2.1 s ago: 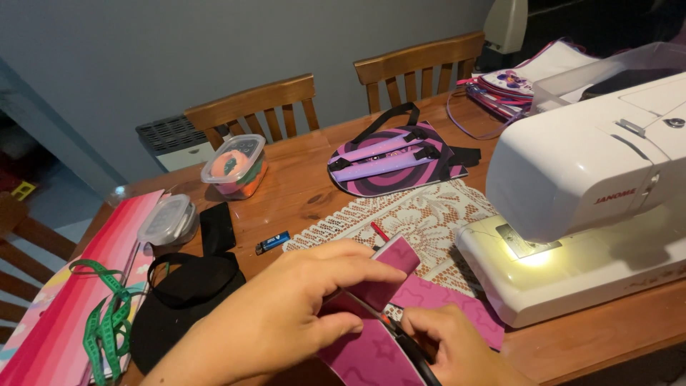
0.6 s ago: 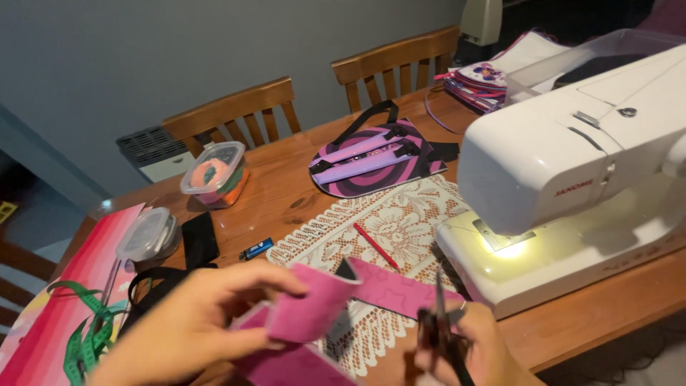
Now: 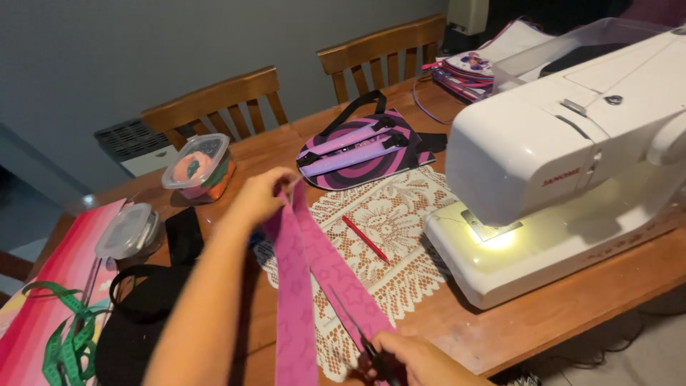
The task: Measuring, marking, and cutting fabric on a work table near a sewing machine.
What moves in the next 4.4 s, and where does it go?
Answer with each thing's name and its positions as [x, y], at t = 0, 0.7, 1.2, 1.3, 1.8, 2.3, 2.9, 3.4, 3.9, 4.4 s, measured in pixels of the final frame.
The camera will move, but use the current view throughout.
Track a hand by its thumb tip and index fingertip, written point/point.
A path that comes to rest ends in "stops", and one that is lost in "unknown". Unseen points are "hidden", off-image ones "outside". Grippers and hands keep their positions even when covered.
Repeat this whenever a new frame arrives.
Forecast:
scissors with red and black handles: [367, 345] [346, 263] [345, 212] [349, 197] [322, 218] [307, 234] [334, 219] stops
pink star-print fabric strip: [294, 300] [276, 293] [276, 305] [280, 302] [262, 326] [316, 296] stops
pink star-print fabric strip: [341, 284] [329, 290] [333, 294] [337, 289] [371, 312] [367, 313] [404, 275] [348, 331] stops
clear plastic tub of zippers: [202, 172] [202, 172] [202, 172] [202, 172] [202, 172] [196, 165] [200, 177] [278, 197] [295, 215] [296, 243]
clear plastic tub lid: [196, 160] [196, 160] [196, 160] [196, 160] [196, 160] [192, 158] [195, 156] [257, 147] [295, 162] [293, 207]
left hand: [276, 206]/[295, 179] [337, 332]/[316, 287] [350, 368]/[327, 306] [344, 377]/[333, 311] outside/[364, 332] [221, 192]/[204, 176] [171, 174]/[168, 173] [235, 233]/[238, 229] [265, 247]/[268, 220] [279, 274]/[246, 229]
right hand: [363, 359]/[360, 365] [360, 290]/[364, 272] [365, 215]/[375, 205] [374, 205]/[380, 197] [350, 214]/[341, 203] [340, 238]/[337, 230] [311, 294]/[313, 288] [321, 264]/[327, 214] [322, 266]/[354, 193] [329, 265]/[350, 210]

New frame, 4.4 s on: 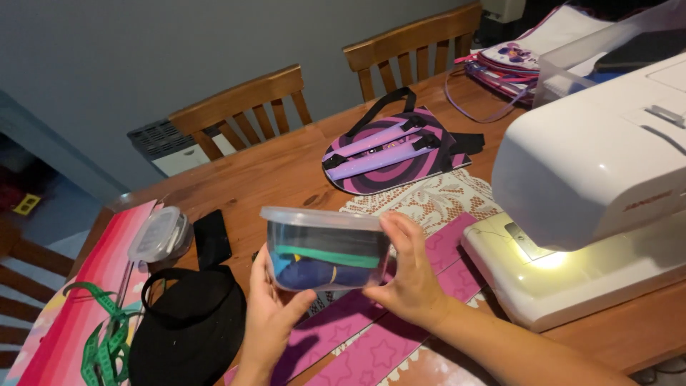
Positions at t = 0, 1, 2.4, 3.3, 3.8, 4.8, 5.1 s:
clear plastic tub of zippers: [325, 252] [311, 259] [333, 261] [296, 294] [322, 298] [312, 295] [310, 295]
clear plastic tub lid: [324, 218] [330, 232] [354, 229] [371, 211] stops
bright pink zipper: hidden hidden hidden [315, 268] [338, 272] [389, 281] [388, 282]
peach zipper: hidden hidden hidden [397, 271] [399, 343] stops
bunch of green, red and yellow zippers: hidden hidden hidden [292, 290] [327, 311] [375, 253] [374, 254]
left hand: [309, 288]/[274, 237] [352, 290]/[271, 265] [357, 297]/[332, 274] [294, 335]/[235, 299] [336, 359]/[277, 306] [319, 344]/[263, 278] [318, 344]/[263, 278]
right hand: [360, 276]/[384, 221] [372, 271]/[355, 244] [388, 254]/[372, 249] [381, 281]/[398, 207] [332, 325]/[317, 270] [394, 246]/[397, 235] [396, 245]/[398, 235]

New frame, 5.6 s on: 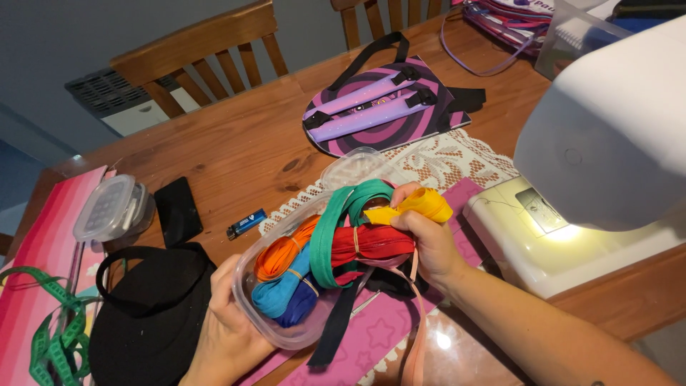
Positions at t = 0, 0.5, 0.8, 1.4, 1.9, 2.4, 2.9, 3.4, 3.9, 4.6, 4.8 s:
clear plastic tub of zippers: [295, 274] [285, 279] [267, 269] [281, 264] stops
bright pink zipper: [384, 263] [323, 230] [286, 210] [286, 272] [286, 272] [260, 246] [258, 218] [230, 242] [196, 316] [344, 342] [348, 333]
peach zipper: [417, 338] [417, 338] [417, 338] [362, 310] [388, 313] stops
black zipper: [375, 284] [375, 284] [375, 284] [375, 284] [387, 262] [387, 258] [392, 256] [393, 259] [404, 275] stops
bunch of green, red and yellow zippers: [367, 229] [322, 235] [263, 246] [284, 255] stops
left hand: [304, 328]/[235, 265] [291, 349]/[223, 247] [278, 333]/[223, 248] [237, 326]/[205, 243] [297, 322]/[287, 277] [261, 304]/[273, 272] [232, 261]/[234, 254] [224, 263]/[211, 243] [223, 351]/[160, 314] outside outside
right hand: [395, 221]/[396, 207] [331, 244]/[331, 212] [254, 287]/[266, 232] [361, 238]/[367, 232] [363, 274]/[387, 248] [369, 273]/[387, 246] [369, 255]/[385, 245] [372, 245]/[385, 245] outside/[279, 295] [419, 272]/[446, 264] [414, 267]/[443, 255]

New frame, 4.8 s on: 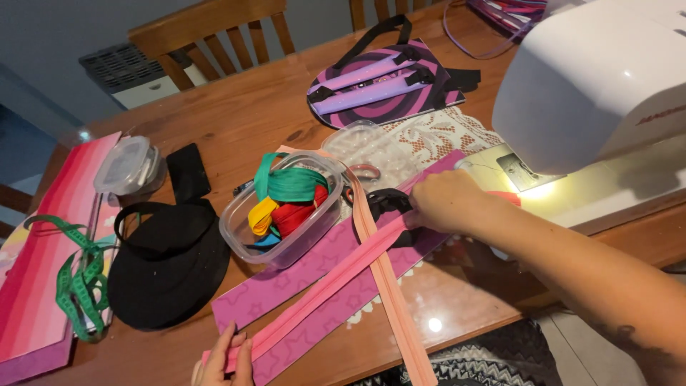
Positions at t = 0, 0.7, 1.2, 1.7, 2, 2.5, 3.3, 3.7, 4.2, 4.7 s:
clear plastic tub of zippers: [282, 212] [282, 212] [282, 212] [282, 212] [292, 204] [286, 206] [290, 198] [298, 193] [297, 190] [252, 105]
bright pink zipper: [341, 276] [338, 275] [343, 267] [416, 225] stops
peach zipper: [386, 284] [386, 284] [386, 284] [388, 280] [385, 272] [296, 64] [322, 159] [320, 164] [323, 139] [261, 64]
black zipper: [386, 206] [386, 206] [386, 206] [386, 206] [386, 206] [254, 64] [295, 204] [299, 220] [296, 181] [251, 93]
left hand: [245, 340]/[232, 321] [251, 341]/[204, 320] [243, 333]/[200, 322] [304, 279]/[274, 236] [307, 251]/[268, 173] [303, 232]/[238, 164] [302, 254]/[235, 165] [300, 249]/[297, 187] [280, 222]/[289, 158] [248, 125]/[245, 86]
right hand: [403, 221]/[431, 213] [408, 222]/[435, 218] [420, 216]/[442, 208] [388, 210]/[348, 202] [369, 194]/[355, 199] [312, 73]/[304, 53] [303, 233]/[291, 204] [328, 260]/[316, 250] [354, 291]/[360, 284] [346, 286]/[353, 281]

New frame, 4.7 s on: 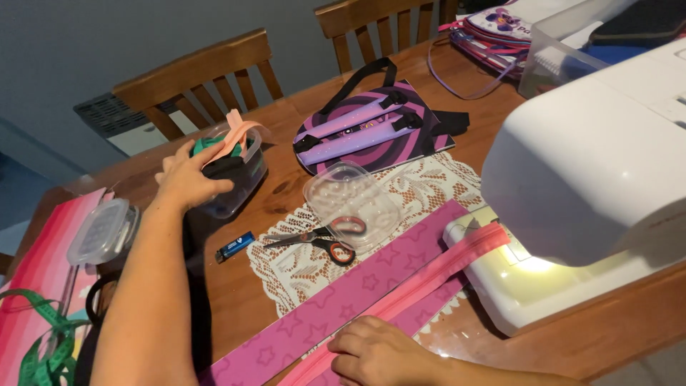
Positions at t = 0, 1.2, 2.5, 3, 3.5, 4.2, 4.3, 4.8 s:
right hand: [332, 373]/[341, 362] [649, 327]/[646, 316] outside outside outside outside outside [554, 366]/[549, 351]

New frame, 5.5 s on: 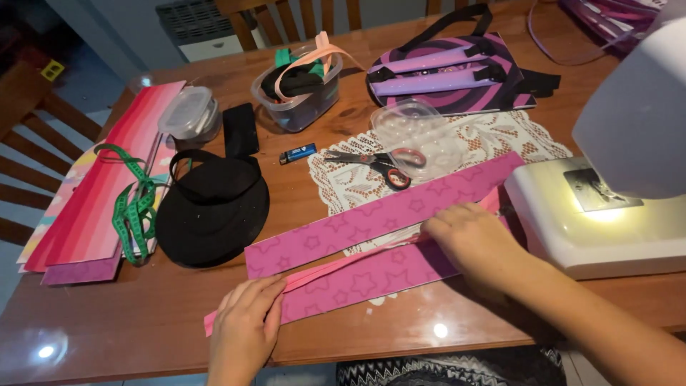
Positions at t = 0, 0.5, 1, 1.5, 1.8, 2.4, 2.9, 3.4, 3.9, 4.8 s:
pink star-print fabric strip: [370, 281] [372, 290] [341, 319] [367, 321] [371, 325] [387, 279] [392, 282] [369, 298] [391, 295] [447, 249]
bright pink zipper: [348, 263] [357, 273] [335, 312] [382, 314] [379, 324] [349, 279] [354, 280] [351, 299] [425, 291] [488, 243]
white Janome sewing machine: [622, 161] [622, 161] [622, 161] [622, 161] [622, 161] [622, 161] [622, 161] [622, 161] [622, 161] outside
left hand: [277, 298]/[285, 281] [271, 302]/[259, 285] [235, 326]/[228, 317] [290, 272]/[281, 253] [250, 298]/[254, 288] [241, 300]/[224, 292] [251, 299]/[230, 288] [230, 291]/[196, 263] [413, 236]/[410, 226] [508, 179]/[503, 169]
right hand: [435, 244]/[426, 236] [443, 241]/[442, 232] [456, 303]/[447, 293] [502, 359]/[514, 353] [555, 354]/[551, 346] [452, 247]/[461, 236] [460, 242]/[471, 237] [513, 315]/[521, 312] outside outside

